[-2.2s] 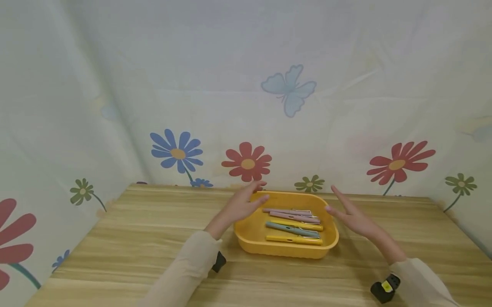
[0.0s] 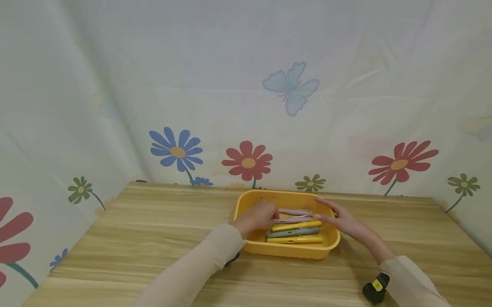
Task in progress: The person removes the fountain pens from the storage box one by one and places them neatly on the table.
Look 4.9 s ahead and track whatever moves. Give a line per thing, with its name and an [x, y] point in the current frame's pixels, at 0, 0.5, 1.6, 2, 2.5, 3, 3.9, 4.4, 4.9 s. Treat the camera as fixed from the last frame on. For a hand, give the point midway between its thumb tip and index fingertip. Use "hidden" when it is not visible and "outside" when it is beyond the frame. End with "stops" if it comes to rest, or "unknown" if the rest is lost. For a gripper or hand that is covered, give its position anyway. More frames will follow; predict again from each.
pink fountain pen: [289, 221] [286, 214] [250, 197] [236, 194] [216, 193] [210, 197] [207, 208] stops
left hand: [272, 220] [266, 213] [233, 199] [218, 197] [202, 195] [196, 199] [196, 207] stops

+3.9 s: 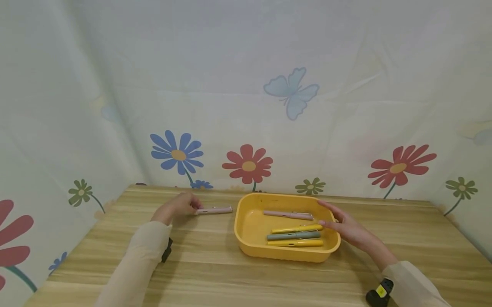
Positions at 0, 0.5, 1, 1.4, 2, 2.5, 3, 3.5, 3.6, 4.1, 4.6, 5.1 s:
left hand: [196, 210] [197, 209] [197, 207] [198, 204] [213, 197] [237, 199] [264, 207] [282, 215] [284, 218] [286, 226] [280, 230] [273, 231]

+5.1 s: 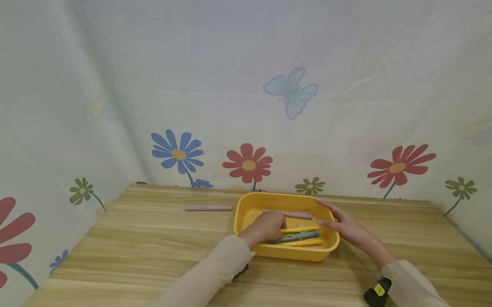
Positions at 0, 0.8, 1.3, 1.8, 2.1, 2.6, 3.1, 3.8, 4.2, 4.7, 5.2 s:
yellow fountain pen: [294, 229] [289, 228] [285, 217] [274, 210] [263, 208] [246, 202] [227, 201] [211, 205] [208, 209] [206, 213] [207, 215]
left hand: [272, 230] [270, 226] [267, 215] [256, 210] [246, 208] [231, 204] [211, 203] [196, 207] [193, 210] stops

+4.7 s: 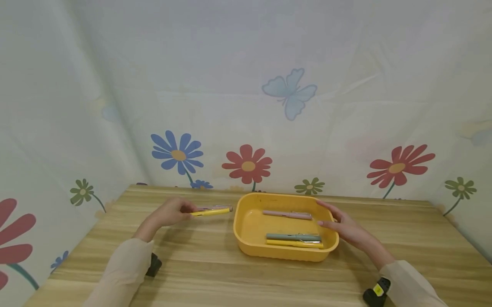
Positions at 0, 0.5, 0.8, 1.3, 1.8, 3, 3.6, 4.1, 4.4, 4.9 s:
left hand: [192, 212] [194, 215] [195, 215] [194, 216] [194, 217] [195, 213] [209, 204] [234, 204] [248, 207] [269, 212]

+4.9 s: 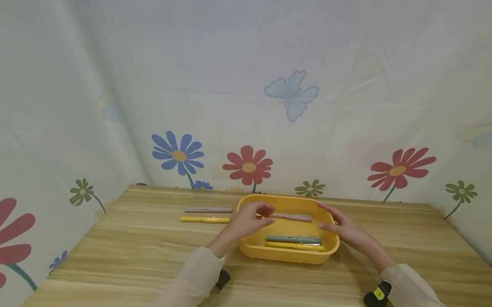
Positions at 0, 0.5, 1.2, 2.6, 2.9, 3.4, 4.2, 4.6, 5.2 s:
blue-green fountain pen: [294, 239] [294, 239] [294, 239] [294, 239] [291, 237] [289, 231] [274, 220] [254, 214] [225, 213]
left hand: [269, 213] [283, 215] [287, 232] [277, 237] [275, 236] [275, 231] [257, 219] [239, 215] [211, 216]

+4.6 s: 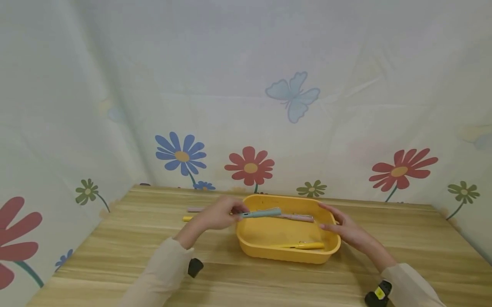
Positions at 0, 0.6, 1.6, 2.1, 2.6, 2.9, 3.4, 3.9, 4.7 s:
blue-green fountain pen: [256, 214] [227, 213] [205, 222] [205, 227] stops
left hand: [241, 214] [213, 215] [192, 223] [194, 227] [196, 227] [197, 227] [195, 228] [195, 227] [222, 216]

